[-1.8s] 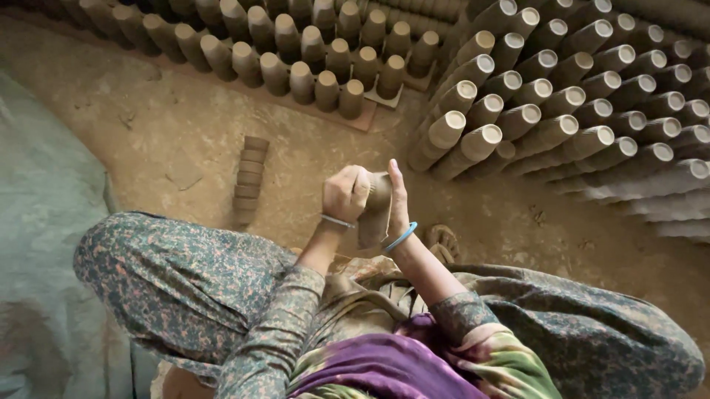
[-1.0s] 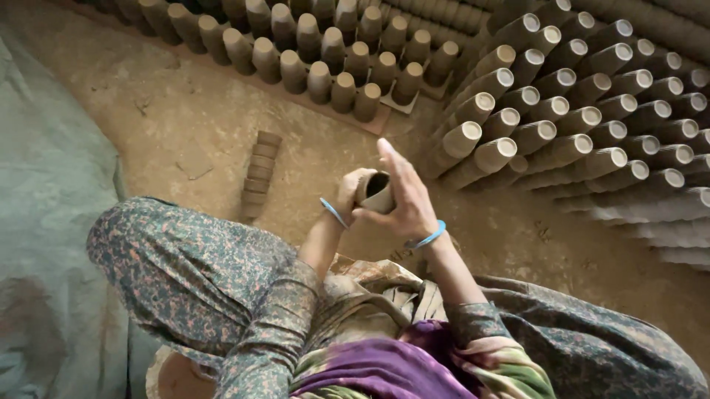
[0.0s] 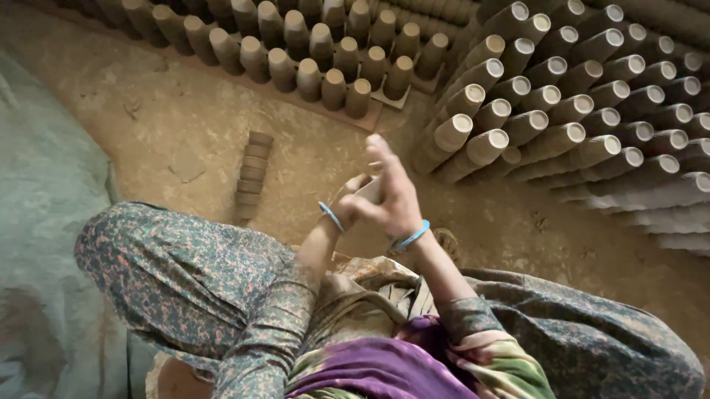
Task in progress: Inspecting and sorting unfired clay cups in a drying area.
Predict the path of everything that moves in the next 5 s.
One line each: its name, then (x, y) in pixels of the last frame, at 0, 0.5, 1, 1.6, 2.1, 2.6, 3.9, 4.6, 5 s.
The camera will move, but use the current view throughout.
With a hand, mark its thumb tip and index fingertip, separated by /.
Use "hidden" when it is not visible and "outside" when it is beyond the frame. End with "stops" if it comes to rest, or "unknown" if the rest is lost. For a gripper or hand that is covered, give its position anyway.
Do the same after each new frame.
piece of sandpaper: (372, 193) (407, 179) (370, 196) (385, 230) (386, 205) (423, 189) (575, 208) (579, 156) (564, 150)
ribbed clay cup: (364, 191) (387, 210) (364, 192) (385, 201) (368, 161) (372, 151) (535, 157) (526, 154) (526, 154)
short stack of nested clay cups: (253, 170) (253, 170) (253, 170) (253, 170) (253, 170) (253, 170) (264, 167) (311, 175) (319, 176)
left hand: (369, 172)/(379, 187) (390, 192)/(397, 196) (388, 200)/(390, 182) (375, 175)/(387, 187) (353, 148)/(350, 135) (344, 142)/(376, 145) (276, 202)/(235, 199) (308, 208)/(280, 193) (319, 224)/(294, 207)
right hand: (350, 194)/(384, 131) (394, 158)/(404, 144) (341, 199)/(370, 150) (411, 157)/(380, 165) (415, 151)/(383, 158) (450, 144)/(434, 135) (522, 166)/(543, 142) (553, 143)/(587, 131) (532, 139)/(572, 120)

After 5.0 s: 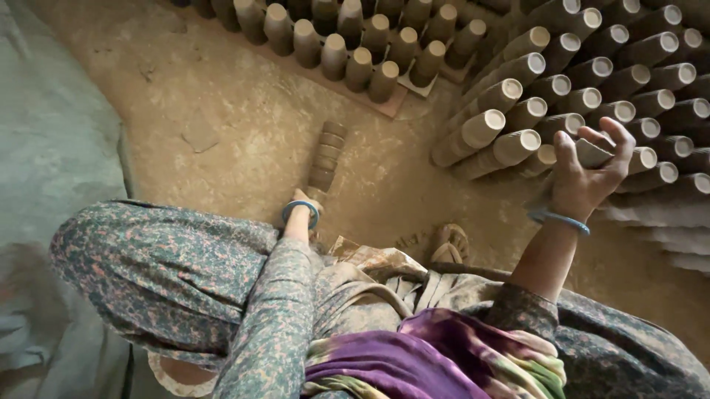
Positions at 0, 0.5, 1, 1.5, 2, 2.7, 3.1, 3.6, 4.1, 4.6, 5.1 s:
piece of sandpaper: (591, 155) (452, 158) (413, 178) (423, 196) (393, 189) (415, 194) (412, 186) (423, 172) (402, 209) (437, 193) (405, 209)
ribbed clay cup: hidden (354, 160) (395, 186) (396, 177) (378, 180) (387, 191) (392, 199) (398, 195) (396, 197) (380, 182) (399, 197)
short stack of nested clay cups: (326, 161) (356, 158) stops
left hand: (322, 209)/(297, 189) (348, 154)/(362, 150) (395, 170)/(407, 169) (380, 154)/(395, 160) (400, 187)/(400, 182) (395, 177)/(393, 191) (396, 176)/(395, 186) (404, 181)/(412, 187) (399, 174)/(404, 181) (408, 179)/(414, 183) (397, 171)/(402, 181)
right hand: (557, 140)/(604, 123) (419, 153)/(449, 113) (397, 160)/(419, 135) (446, 145)/(431, 142) (364, 187)/(395, 139) (342, 232)/(351, 182) (404, 154)/(409, 138) (407, 161)/(435, 130) (415, 151)/(422, 136) (373, 183)/(413, 136) (417, 144)/(428, 135)

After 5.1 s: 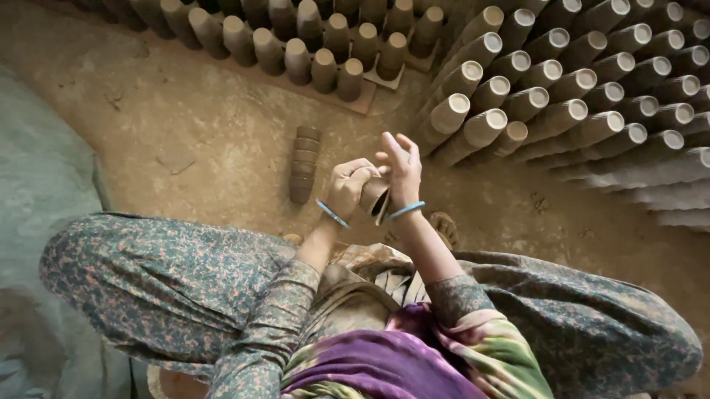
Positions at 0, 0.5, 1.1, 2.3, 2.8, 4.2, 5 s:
piece of sandpaper: (383, 206) (389, 199) (394, 183) (373, 171) (393, 191) (397, 188) (587, 107)
ribbed clay cup: (374, 195) (367, 180) (373, 194) (367, 175) (378, 195) (364, 178) (548, 89)
left hand: (369, 170)/(376, 180) (351, 158)/(368, 158) (358, 167)/(370, 171) (364, 166)/(369, 174) (367, 168)/(374, 175) (352, 154)/(366, 157) (303, 165)/(294, 156)
right hand: (384, 141)/(395, 132) (401, 140)/(404, 132) (377, 147)/(403, 125) (336, 176)/(373, 127) (383, 137)/(388, 134) (387, 145)/(401, 131) (552, 108)/(580, 79)

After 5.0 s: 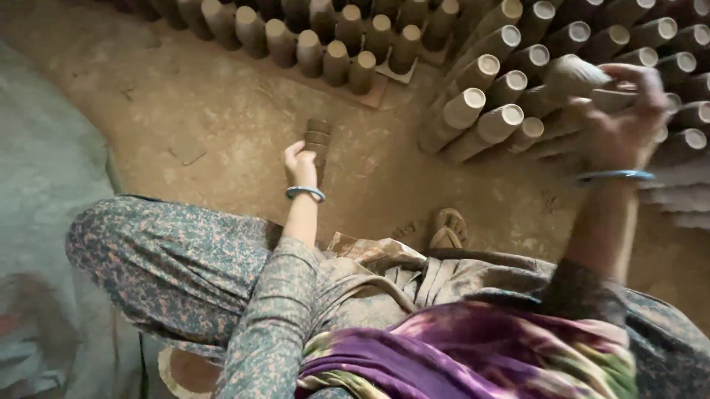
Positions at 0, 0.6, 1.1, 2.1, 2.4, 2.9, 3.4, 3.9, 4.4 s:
piece of sandpaper: (609, 102) (563, 122) (545, 125) (587, 106) (487, 144) (396, 164) (408, 158) (411, 180) (409, 156)
ribbed clay cup: (575, 80) (532, 124) (527, 124) (538, 124) stops
ribbed clay cup: hidden hidden hidden (345, 101) (356, 117) (379, 161) (391, 185) stops
short stack of nested clay cups: (317, 146) (313, 151) (311, 153) (344, 111) stops
left hand: (312, 153)/(303, 143) (320, 193)/(288, 173) (316, 187)/(290, 170) (339, 106)/(342, 83) (335, 107)/(347, 114) (401, 161)/(396, 163) (396, 167)/(407, 167) (388, 161)/(393, 176) (389, 157)/(400, 161)
right hand: (572, 102)/(604, 73) (542, 131)/(559, 106) (529, 132)/(542, 113) (548, 96)/(590, 65) (511, 93)/(509, 67) (361, 175)/(390, 118) (392, 144)/(411, 114) (410, 123)/(413, 118) (389, 148)/(415, 109)

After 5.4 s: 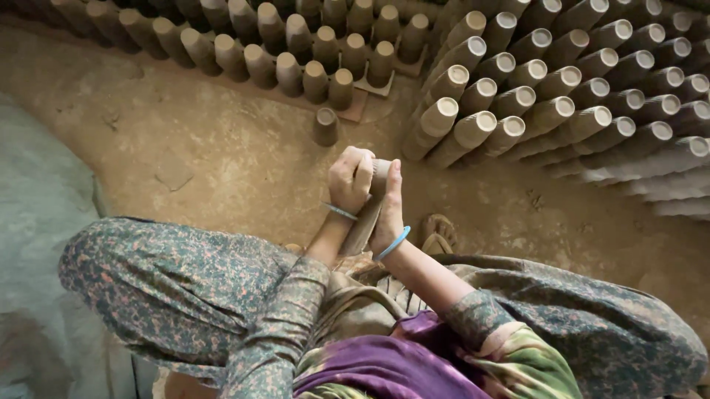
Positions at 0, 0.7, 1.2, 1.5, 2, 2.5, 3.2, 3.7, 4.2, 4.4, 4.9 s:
piece of sandpaper: (363, 225) (403, 178) hidden hidden hidden (562, 186) (407, 195) (384, 213) (399, 177) (393, 188) (382, 209)
ribbed clay cup: (378, 177) (390, 160) (489, 199) (500, 190) hidden hidden hidden hidden hidden (486, 176) (486, 176)
ribbed clay cup: (325, 120) (325, 120) (325, 120) (325, 120) (325, 120) (323, 124) (355, 194) (373, 198) (354, 190) (362, 186) (369, 187)
left hand: (364, 157)/(369, 157) (379, 161)/(386, 167) (371, 170)/(372, 174) (350, 166)/(347, 162) (336, 149)/(328, 109) (337, 132)/(317, 120) (368, 171)/(374, 168) (367, 172)/(374, 176) (354, 160)/(370, 164) (366, 187)/(364, 178) (356, 165)/(358, 172)
right hand: (401, 165)/(357, 165) (384, 178)/(400, 152) (490, 197)/(503, 194) (503, 183)/(517, 184) (530, 172)/(541, 178) (620, 172)/(615, 180) (327, 213)/(349, 149) (384, 146)/(376, 150) (340, 215)/(356, 155) (339, 208)/(352, 164) (365, 161)/(363, 165)

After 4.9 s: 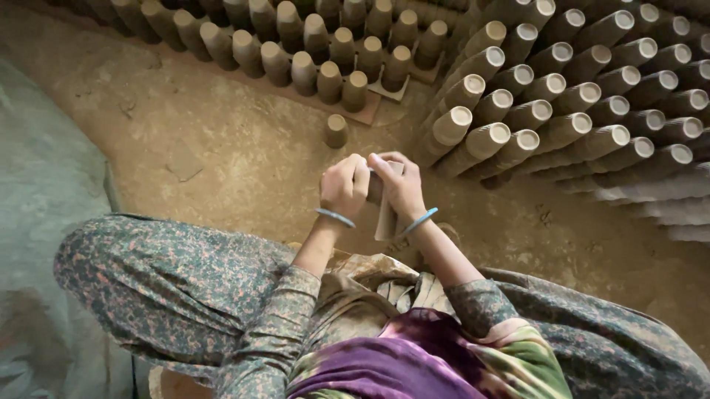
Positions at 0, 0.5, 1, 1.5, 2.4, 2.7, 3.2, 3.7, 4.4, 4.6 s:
piece of sandpaper: (387, 208) (392, 214) (388, 202) (403, 206) (615, 133) (579, 229) hidden hidden (465, 151) (409, 192)
ribbed clay cup: (375, 185) (374, 193) (375, 191) (373, 172) (582, 87) (606, 165) (529, 186) (541, 186) hidden hidden
ribbed clay cup: (336, 126) (336, 126) (336, 126) (336, 126) (336, 126) (336, 126) (336, 126) (342, 136) (365, 169) (347, 193)
left hand: (363, 162)/(364, 170) (366, 169)/(364, 176) (370, 168)/(374, 179) (351, 150)/(370, 155) (370, 107)/(368, 97) (346, 139)/(328, 100) (337, 147)/(338, 112) (324, 139)/(332, 121) (341, 151)/(362, 152) (373, 165)/(381, 167)
right hand: (372, 158)/(371, 162) (372, 158)/(368, 170) (364, 158)/(383, 135) (396, 146)/(388, 158) (577, 126)/(605, 102) (607, 173)/(633, 163) (522, 191)/(545, 178) (546, 181)/(561, 175) (431, 139)/(469, 103) (329, 213)/(346, 150)

